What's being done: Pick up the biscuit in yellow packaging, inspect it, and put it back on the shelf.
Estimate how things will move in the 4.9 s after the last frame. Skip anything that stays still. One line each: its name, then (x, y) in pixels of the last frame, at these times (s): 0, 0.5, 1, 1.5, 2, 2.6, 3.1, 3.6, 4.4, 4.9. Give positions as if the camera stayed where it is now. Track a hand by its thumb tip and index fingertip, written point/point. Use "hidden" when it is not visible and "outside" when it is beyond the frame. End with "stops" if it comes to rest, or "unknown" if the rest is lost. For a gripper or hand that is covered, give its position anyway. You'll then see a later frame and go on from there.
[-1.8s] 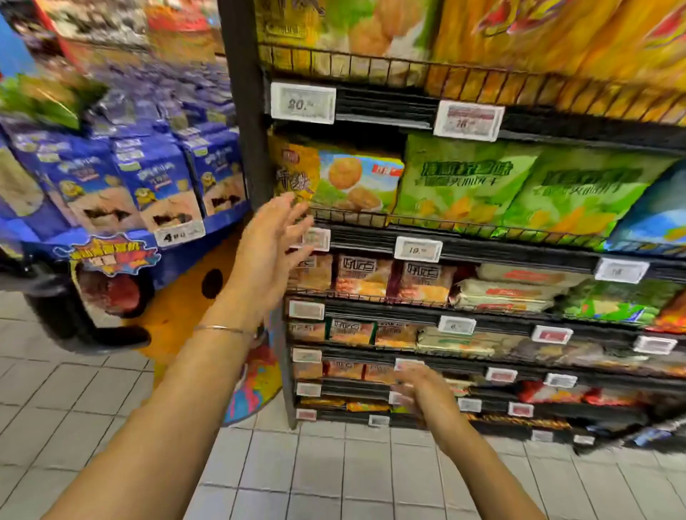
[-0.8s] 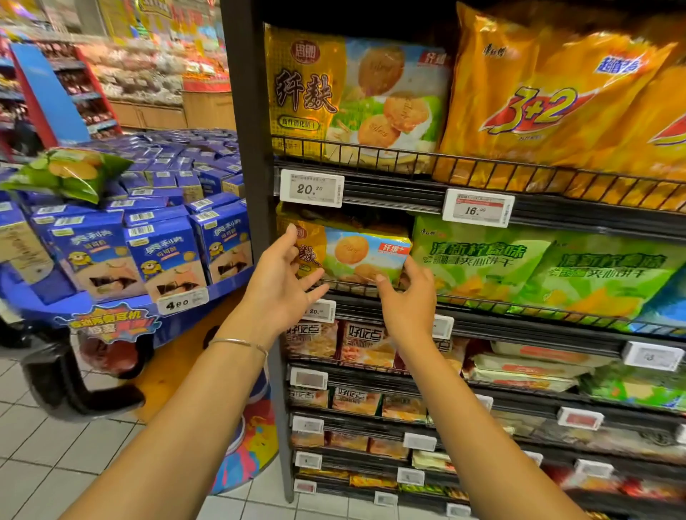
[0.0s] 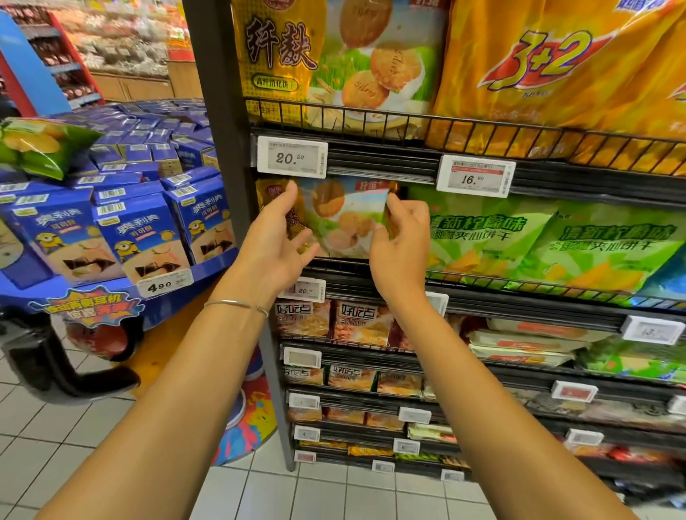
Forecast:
yellow biscuit pack: (328, 215) (332, 221) (355, 236) (415, 302) (338, 393) (297, 497) (243, 513) (239, 484) (248, 502) (244, 513)
left hand: (299, 185)/(299, 196) (325, 190)/(315, 201) (342, 225)/(337, 214) (315, 267)/(313, 266) (258, 363)/(276, 366) (160, 436)/(194, 473) (81, 438)/(142, 464) (70, 436)/(132, 429) (150, 492)/(162, 454) (78, 450)/(153, 444)
right hand: (380, 224)/(386, 195) (353, 276)/(364, 233) (356, 277)/(404, 246) (473, 313)/(475, 292) (422, 359)/(400, 356) (424, 481)/(425, 499) (403, 479)/(397, 515) (386, 458)/(382, 484) (345, 478)/(355, 441) (359, 487)/(326, 470)

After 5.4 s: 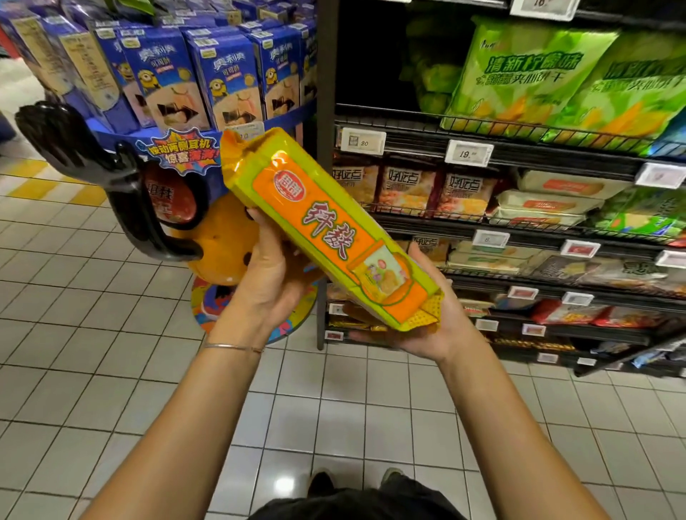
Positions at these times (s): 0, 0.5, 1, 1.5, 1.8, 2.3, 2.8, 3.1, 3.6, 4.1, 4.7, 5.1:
yellow biscuit pack: (332, 231) (330, 229) (364, 264) (375, 275) (382, 268) (382, 276) (391, 261) (384, 275) (363, 266) (364, 263) (363, 253) (327, 244)
left hand: (267, 203)/(305, 221) (261, 217)/(305, 220) (229, 224)/(303, 246) (331, 274)/(358, 290) (339, 303)/(387, 349) unknown
right hand: (406, 247)/(358, 266) (411, 244)/(372, 264) (438, 261)/(430, 238) (450, 220)/(425, 214) (453, 208)/(408, 217) (429, 203)/(406, 217) (501, 234)/(444, 234) (456, 276)/(444, 251) (424, 300)/(432, 247) (435, 278)/(442, 235) (428, 255)/(396, 256) (375, 274)/(358, 290)

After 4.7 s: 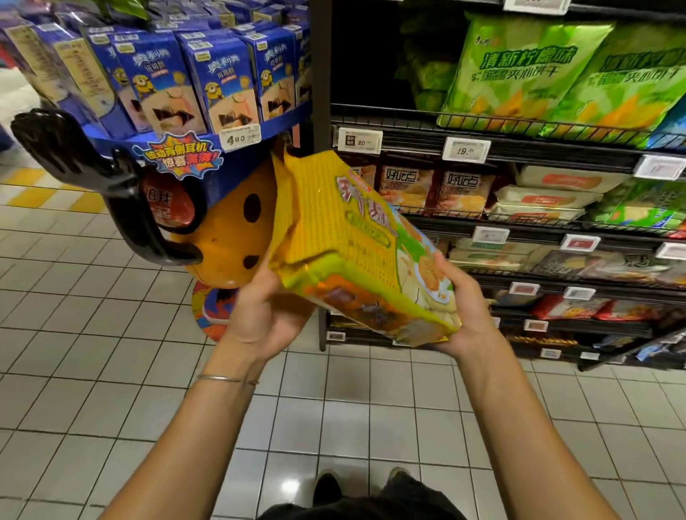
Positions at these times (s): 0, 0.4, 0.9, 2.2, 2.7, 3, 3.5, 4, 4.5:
yellow biscuit pack: (362, 252) (326, 243) (356, 273) (348, 270) (335, 257) (315, 242) (355, 276) (359, 276) (359, 258)
left hand: (310, 263)/(324, 233) (321, 233)/(318, 220) (323, 234)/(343, 237) (362, 247)/(353, 227) (286, 222)/(321, 215) (321, 239)/(314, 220) (273, 242)/(290, 236) (287, 227)/(284, 227) (290, 226)/(266, 190)
right hand: (427, 252)/(395, 254) (375, 273)/(358, 289) (377, 274)/(348, 262) (378, 284)/(383, 230) (446, 256)/(382, 262) (404, 258)/(355, 265) (422, 270)/(434, 240) (461, 251)/(454, 247) (486, 238)/(445, 224)

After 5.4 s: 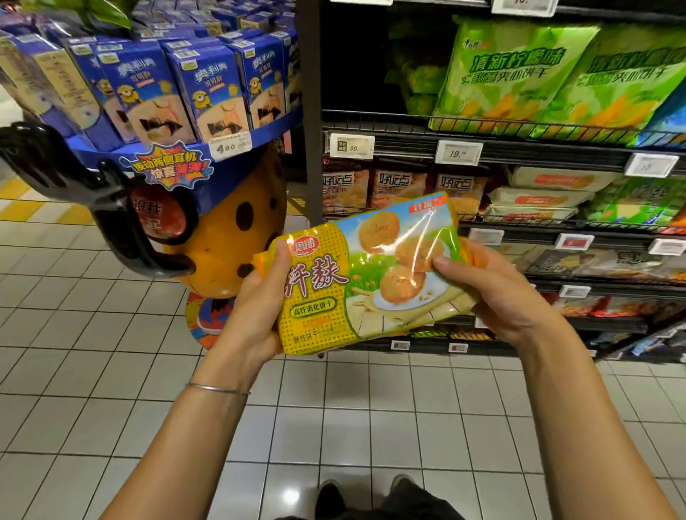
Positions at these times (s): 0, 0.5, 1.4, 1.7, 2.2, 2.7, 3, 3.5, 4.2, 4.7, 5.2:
yellow biscuit pack: (370, 273) (369, 278) (383, 287) (383, 292) (382, 294) (385, 285) (383, 285) (387, 303) (399, 308) (378, 311) (375, 298)
left hand: (289, 240)/(311, 256) (275, 251)/(303, 249) (318, 284)/(326, 277) (319, 286)/(325, 278) (325, 291)/(317, 271) (337, 315)/(318, 254) (324, 307)/(299, 244) (346, 320)/(375, 343) (324, 298)/(352, 313) (298, 266)/(322, 267) (350, 255)/(340, 252)
right hand: (434, 261)/(421, 245) (442, 273)/(423, 268) (473, 251)/(437, 254) (477, 260)/(439, 264) (472, 263)/(448, 263) (453, 318)/(461, 262) (462, 317)/(460, 258) (452, 233)/(431, 254) (471, 254)/(434, 260) (437, 286)/(417, 284) (387, 336)/(352, 351)

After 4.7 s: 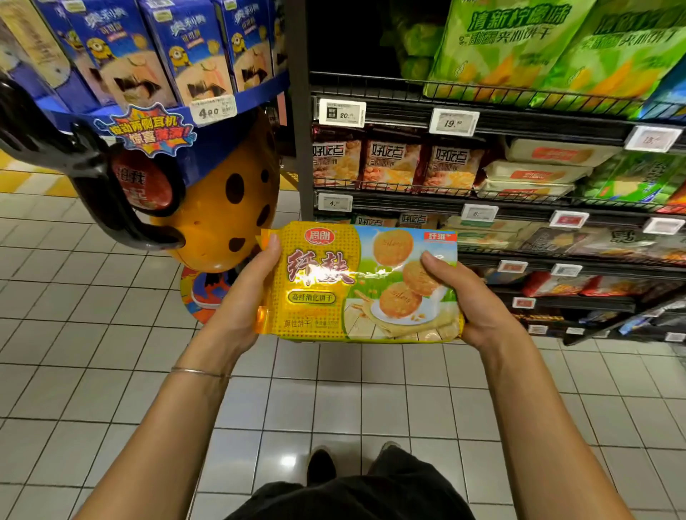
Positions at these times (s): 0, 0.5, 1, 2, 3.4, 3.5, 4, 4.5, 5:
yellow biscuit pack: (362, 283) (360, 270) (346, 291) (395, 234) (459, 244) (463, 246) (461, 257) (470, 266) (467, 247)
left hand: (280, 236)/(306, 238) (332, 224)/(326, 223) (244, 229)/(308, 234) (331, 207)/(362, 189) (431, 212)/(440, 239) (437, 215)/(440, 237) (444, 221)/(443, 244) (450, 250)/(432, 233) (406, 246)/(427, 260)
right hand: (422, 258)/(403, 257) (372, 309)/(338, 323) (412, 271)/(400, 265) (456, 221)/(428, 217) (497, 217)/(450, 218) (496, 218)/(453, 222) (490, 223)/(456, 212) (513, 226)/(468, 228) (501, 250)/(488, 209)

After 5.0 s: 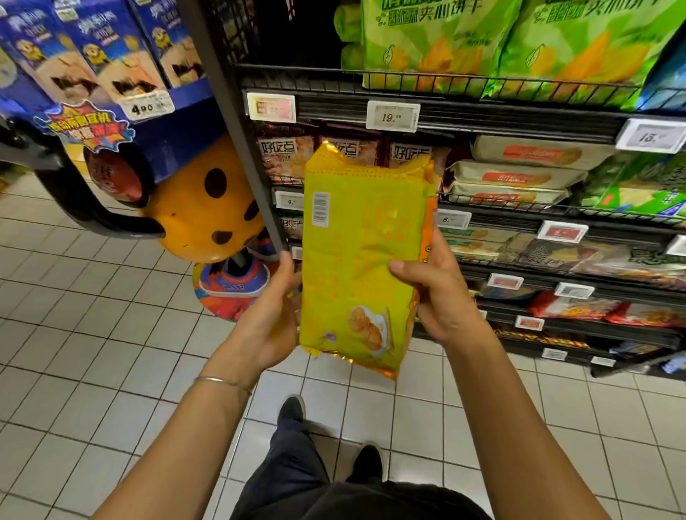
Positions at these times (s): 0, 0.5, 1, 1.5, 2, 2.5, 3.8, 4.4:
yellow biscuit pack: (364, 259) (355, 264) (346, 270) (343, 267) (344, 237) (318, 119) outside (288, 2)

